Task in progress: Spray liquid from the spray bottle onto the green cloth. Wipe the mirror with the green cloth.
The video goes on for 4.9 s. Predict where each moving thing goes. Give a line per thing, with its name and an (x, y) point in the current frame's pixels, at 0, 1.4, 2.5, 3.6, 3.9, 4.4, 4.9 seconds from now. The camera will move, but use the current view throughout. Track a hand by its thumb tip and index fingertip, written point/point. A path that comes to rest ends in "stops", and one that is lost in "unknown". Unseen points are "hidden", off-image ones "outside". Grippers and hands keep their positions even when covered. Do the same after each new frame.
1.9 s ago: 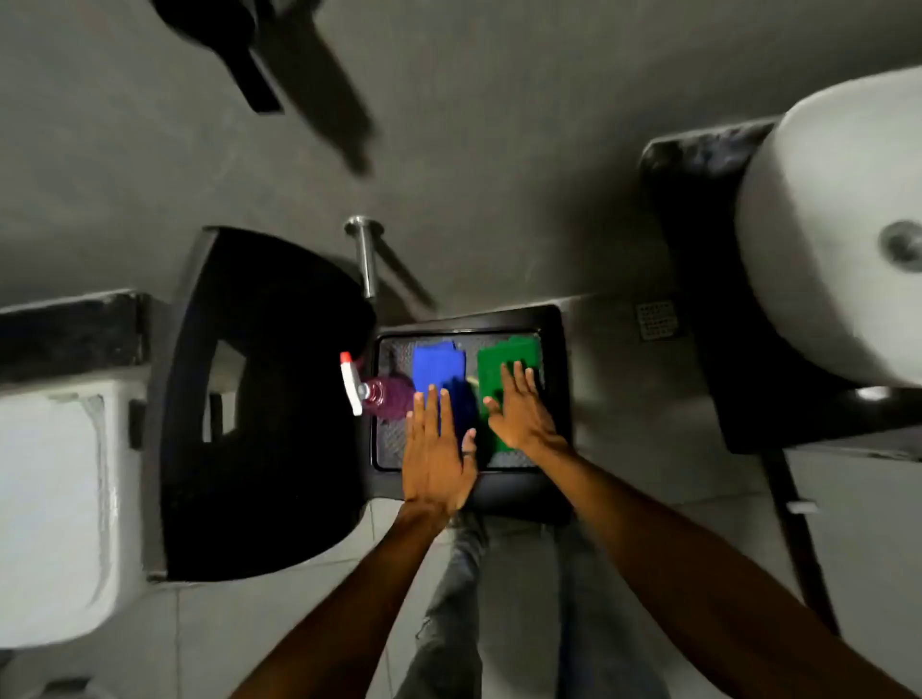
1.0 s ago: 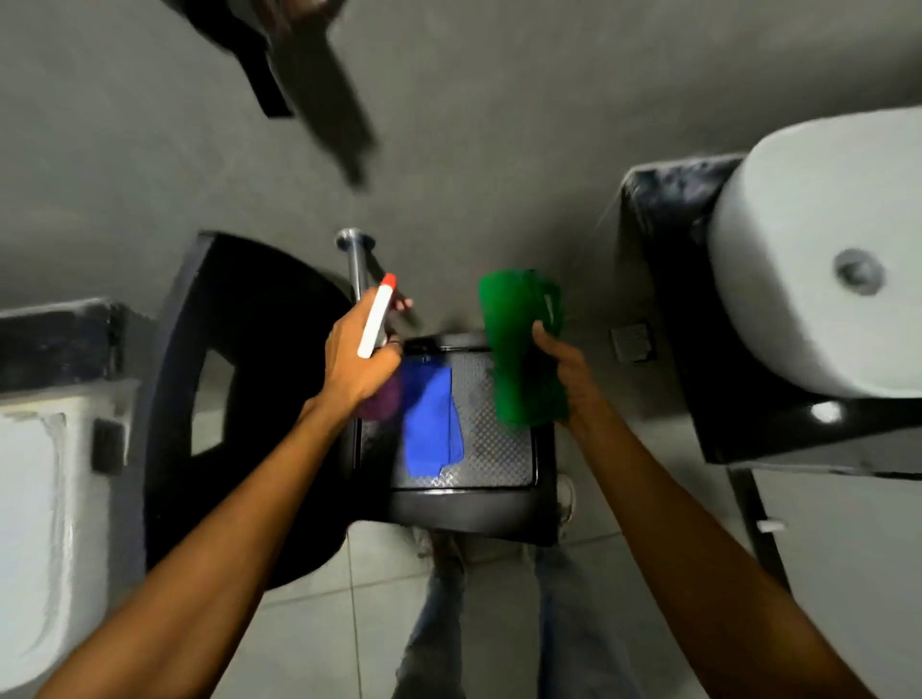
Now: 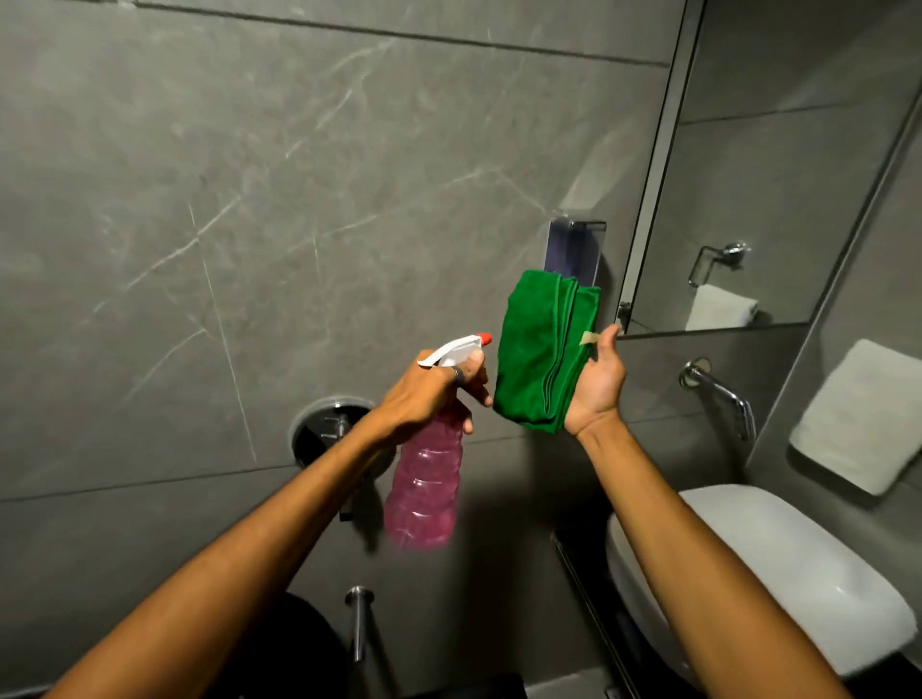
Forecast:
pink spray bottle: (429, 461) (383, 578) outside hidden hidden hidden hidden
green cloth: (546, 349) (527, 406) (495, 637) (765, 182) outside outside (866, 13)
left hand: (483, 355)/(490, 339) (449, 482)/(464, 466) outside (705, 109)/(686, 87) (674, 7)/outside (653, 47)/outside (653, 49)/outside
right hand: (610, 324)/(552, 315) (581, 376)/(524, 377) (540, 600)/(490, 599) (843, 139)/(806, 128) outside outside outside

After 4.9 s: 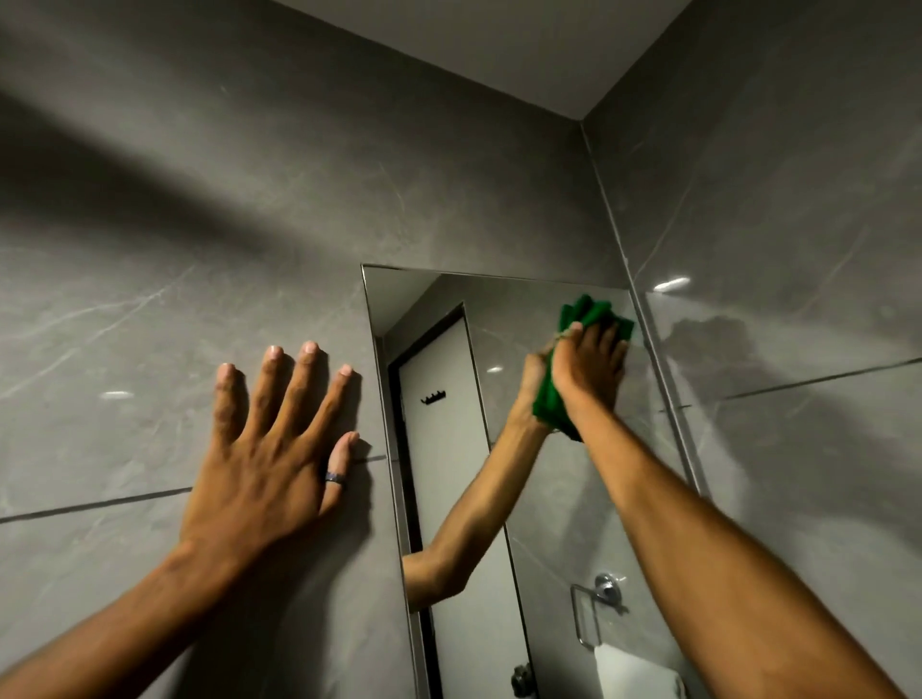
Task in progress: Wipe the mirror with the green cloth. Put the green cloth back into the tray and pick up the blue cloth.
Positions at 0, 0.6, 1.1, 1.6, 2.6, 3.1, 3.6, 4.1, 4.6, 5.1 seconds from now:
green cloth: (582, 360) (495, 468) (671, 574) outside (637, 578) outside hidden hidden hidden hidden
left hand: (347, 448)/(332, 372) (355, 566)/(337, 472) (366, 580)/(343, 478) (369, 578)/(347, 476) (370, 581)/(349, 479) (319, 696)/(322, 587) unknown
right hand: (584, 327)/(606, 320) (472, 489)/(484, 426) (681, 546)/(705, 548) outside/(440, 688) (639, 571)/(656, 537) outside unknown

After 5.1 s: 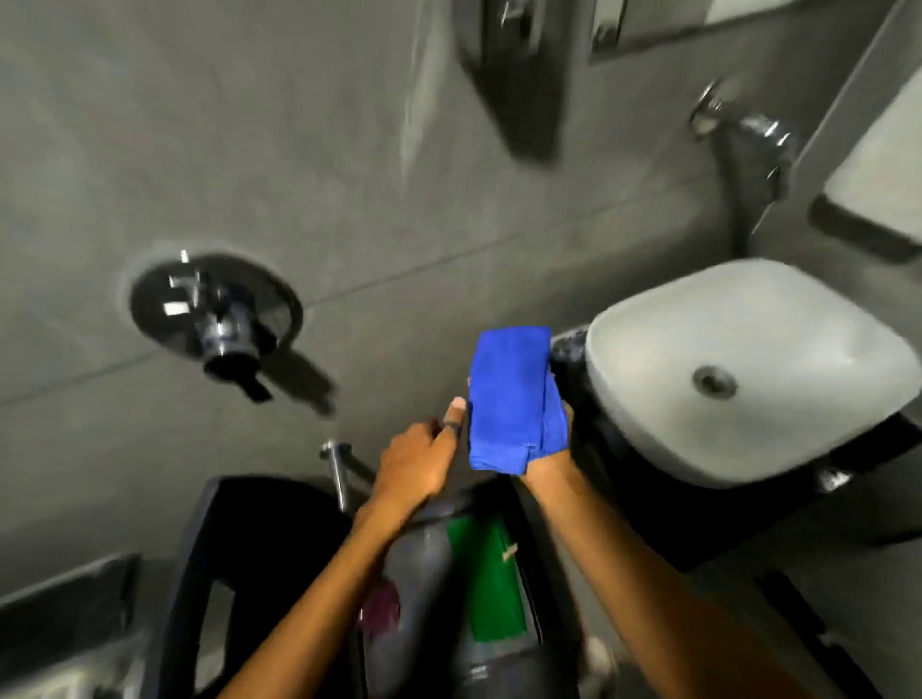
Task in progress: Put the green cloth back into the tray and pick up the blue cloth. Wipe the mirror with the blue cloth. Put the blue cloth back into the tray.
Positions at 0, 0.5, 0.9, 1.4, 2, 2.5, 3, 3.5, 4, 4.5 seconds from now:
blue cloth: (514, 399) outside outside outside outside outside hidden outside outside (498, 439)
left hand: (463, 401)/(455, 448) outside outside outside outside unknown
right hand: (537, 364)/(509, 377) outside outside outside outside unknown

